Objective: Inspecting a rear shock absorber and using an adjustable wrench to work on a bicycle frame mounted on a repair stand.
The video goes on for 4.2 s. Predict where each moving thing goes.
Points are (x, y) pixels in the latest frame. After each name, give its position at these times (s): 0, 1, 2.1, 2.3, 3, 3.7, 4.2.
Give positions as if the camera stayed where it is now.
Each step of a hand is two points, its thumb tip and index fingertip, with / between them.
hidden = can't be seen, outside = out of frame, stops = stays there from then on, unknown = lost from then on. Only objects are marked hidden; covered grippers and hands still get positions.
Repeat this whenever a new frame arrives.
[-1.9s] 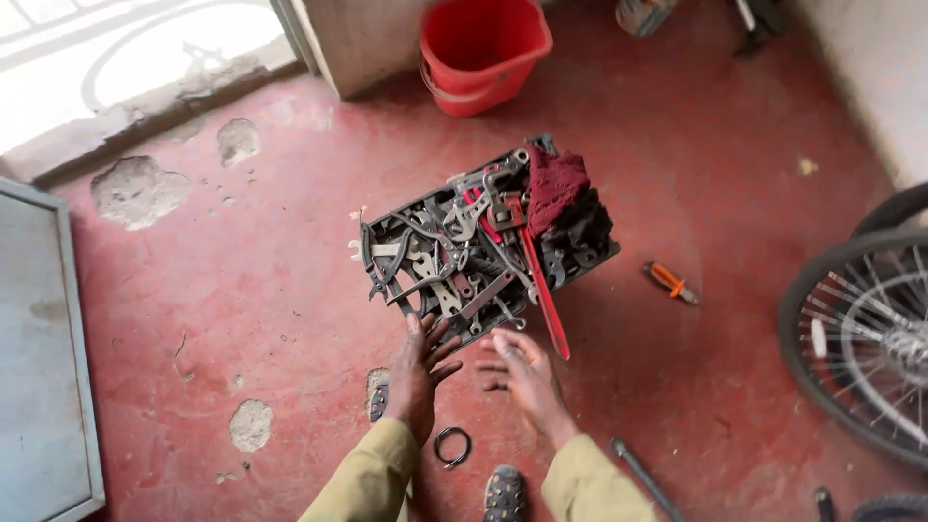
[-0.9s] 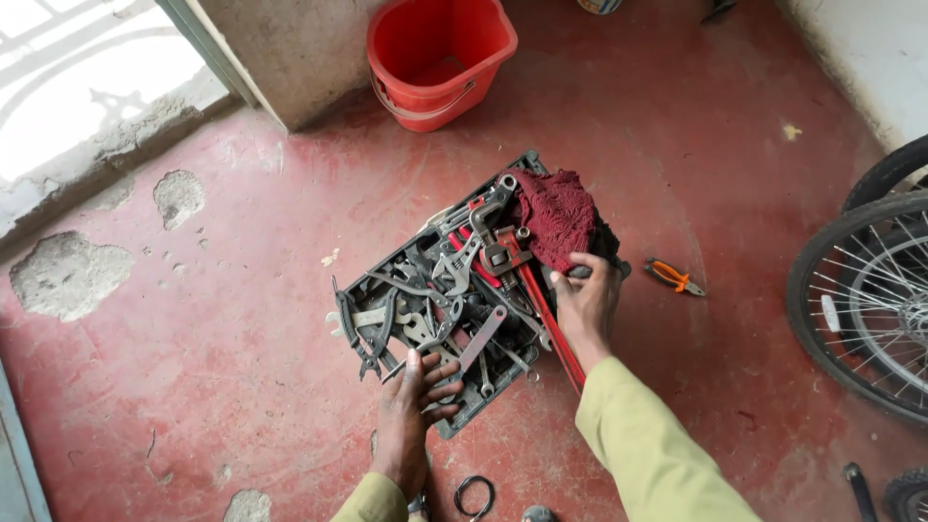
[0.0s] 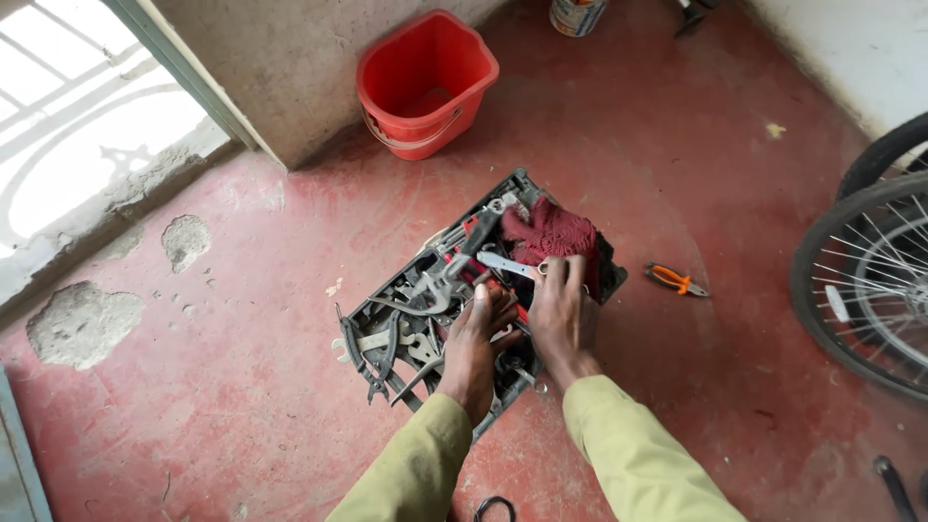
adjustable wrench with black grip: (457, 264) (457, 264) (457, 264) (457, 264) (457, 264) (457, 264) (401, 239)
red pipe wrench: (510, 307) (553, 336) stops
small metal socket tool: hidden hidden (450, 410) (454, 367) (367, 208) (348, 190) hidden

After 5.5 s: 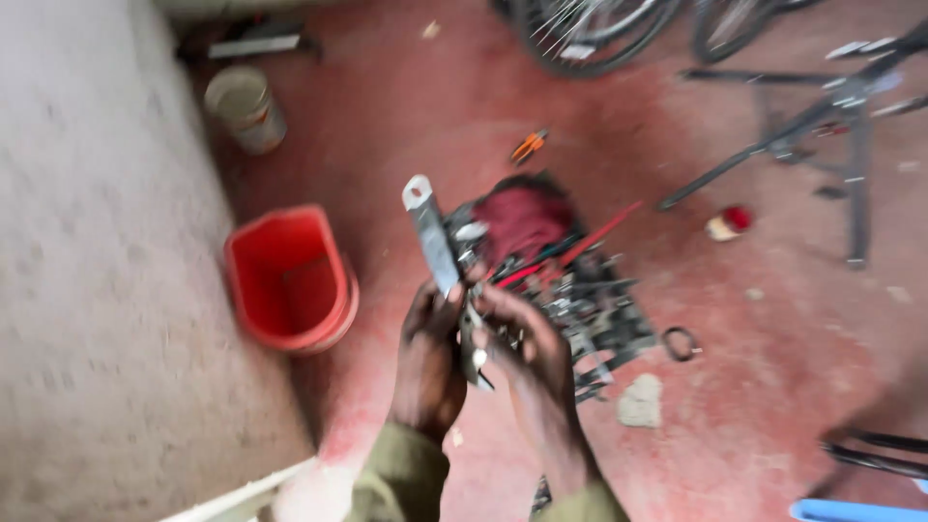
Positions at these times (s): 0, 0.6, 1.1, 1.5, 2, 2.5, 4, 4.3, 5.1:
adjustable wrench with black grip: (448, 278) (857, 243) outside outside outside outside outside outside outside

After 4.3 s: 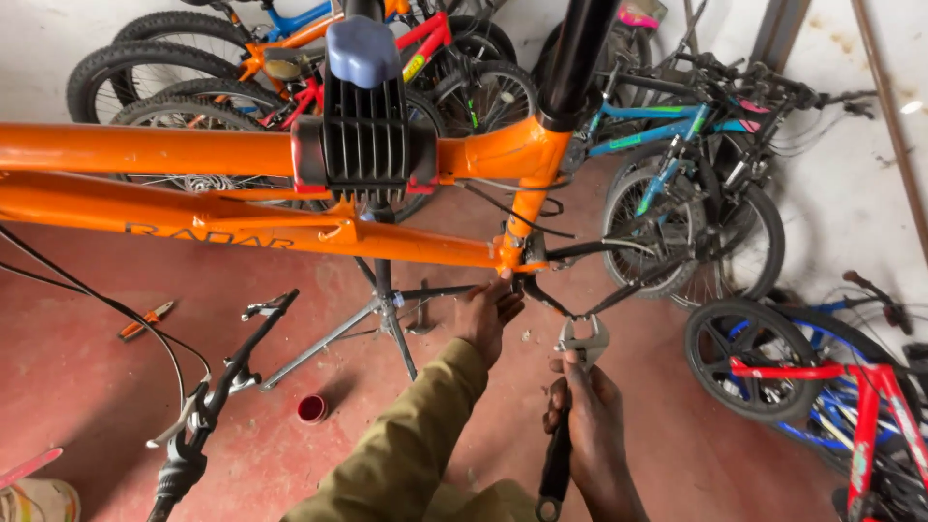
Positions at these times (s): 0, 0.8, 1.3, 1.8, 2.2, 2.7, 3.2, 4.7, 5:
adjustable wrench with black grip: (566, 413) (593, 393) (620, 387) (645, 403) (643, 422) (636, 418) (642, 403) (641, 390) (641, 385)
small metal socket tool: hidden hidden (513, 289) (529, 288) (520, 298) (519, 286) (527, 288) stops
left hand: (507, 274)/(508, 282) (512, 279)/(517, 274) (541, 275)/(519, 285) (554, 279)/(532, 284) (542, 277)/(525, 285) (526, 266)/(522, 284) (504, 281)/(529, 278) (511, 283)/(532, 279) (522, 274)/(510, 281)
right hand: (568, 350)/(545, 370) (567, 343)/(559, 363) (591, 342)/(586, 358) (613, 368)/(617, 384) (610, 387)/(621, 405) (602, 386)/(617, 407) (605, 369)/(619, 385) (610, 356)/(609, 369) (612, 350)/(612, 366)

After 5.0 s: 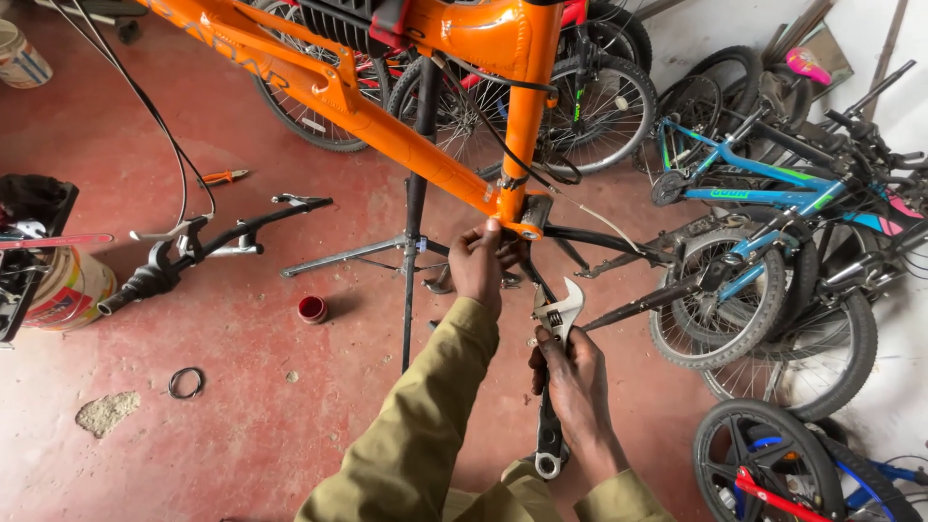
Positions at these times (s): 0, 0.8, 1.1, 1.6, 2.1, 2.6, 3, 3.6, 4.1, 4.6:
adjustable wrench with black grip: (552, 380) (543, 383) (545, 385) (543, 383) (540, 379) (487, 318) (461, 288) (440, 300) (424, 273) (414, 265)
left hand: (494, 224)/(483, 231) (509, 227)/(486, 231) (490, 229)/(492, 239) (489, 217)/(492, 234) (489, 225)/(499, 239) (464, 255)/(471, 265) (449, 275)/(442, 275) (405, 167)/(419, 153) (412, 189)/(406, 162) (407, 207)/(407, 165)
right hand: (539, 331)/(534, 349) (531, 334)/(526, 347) (530, 333)/(526, 351) (530, 332)/(524, 347) (539, 327)/(523, 338) (495, 292)/(481, 291) (477, 269)/(464, 260) (474, 263)/(448, 262) (457, 259)/(447, 251) (446, 255)/(437, 236)

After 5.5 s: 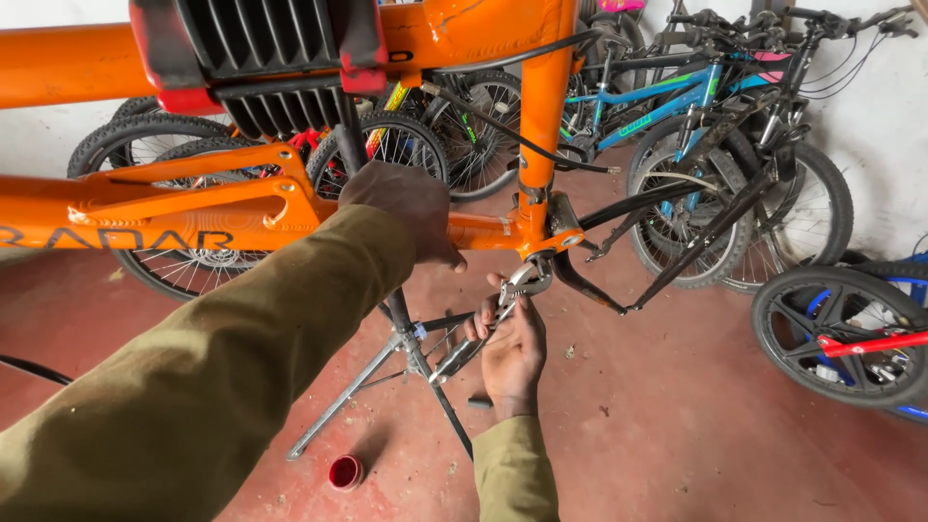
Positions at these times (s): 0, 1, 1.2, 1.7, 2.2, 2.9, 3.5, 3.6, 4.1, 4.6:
adjustable wrench with black grip: (489, 322) (499, 309) (496, 300) (506, 301) (508, 322) (508, 324) (509, 315) (512, 309) (522, 303) (522, 291)
left hand: (464, 270)/(425, 231) (468, 264)/(426, 230) (472, 258)/(427, 224) (478, 269)/(435, 226) (480, 284)/(424, 245) (478, 289)/(425, 252) (480, 283)/(429, 249) (480, 282)/(429, 247) (479, 267)/(437, 239) (478, 247)/(436, 217)
right hand: (523, 300)/(491, 279) (522, 289)/(513, 291) (526, 281)/(500, 279) (535, 286)/(495, 277) (531, 300)/(507, 302) (536, 301)/(511, 300) (534, 296)/(503, 300) (536, 293)/(504, 297) (537, 283)/(513, 295) (543, 274)/(511, 285)

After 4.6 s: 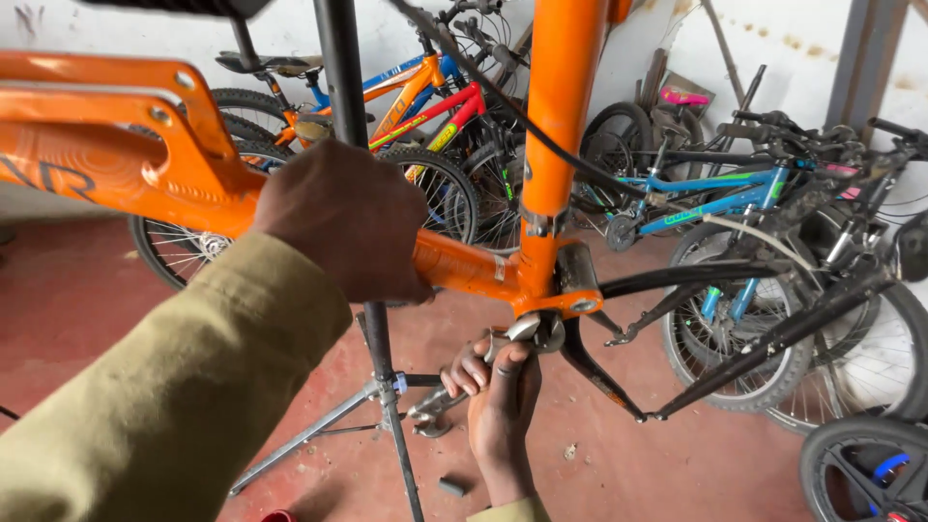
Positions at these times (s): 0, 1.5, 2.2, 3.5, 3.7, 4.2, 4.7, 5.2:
adjustable wrench with black grip: (486, 368) (607, 385) (601, 350) (389, 428) (379, 383) (452, 381) (545, 447) (524, 455)
orange bicycle frame: (210, 174) (227, 178) (240, 182) (205, 178) (204, 182) (208, 177) (210, 171) (213, 182)
left hand: (432, 290)/(386, 237) (423, 296)/(389, 240) (418, 284)/(393, 235) (418, 291)/(379, 242) (418, 296)/(376, 243) (410, 276)/(374, 241) (400, 270)/(379, 244) (393, 272)/(371, 249)
right hand: (518, 350)/(477, 357) (575, 366)/(594, 398) (567, 347)/(591, 352) (460, 396)/(435, 382) (458, 373)/(439, 353) (493, 366)/(464, 367) (549, 405)/(521, 420) (534, 409)/(503, 416)

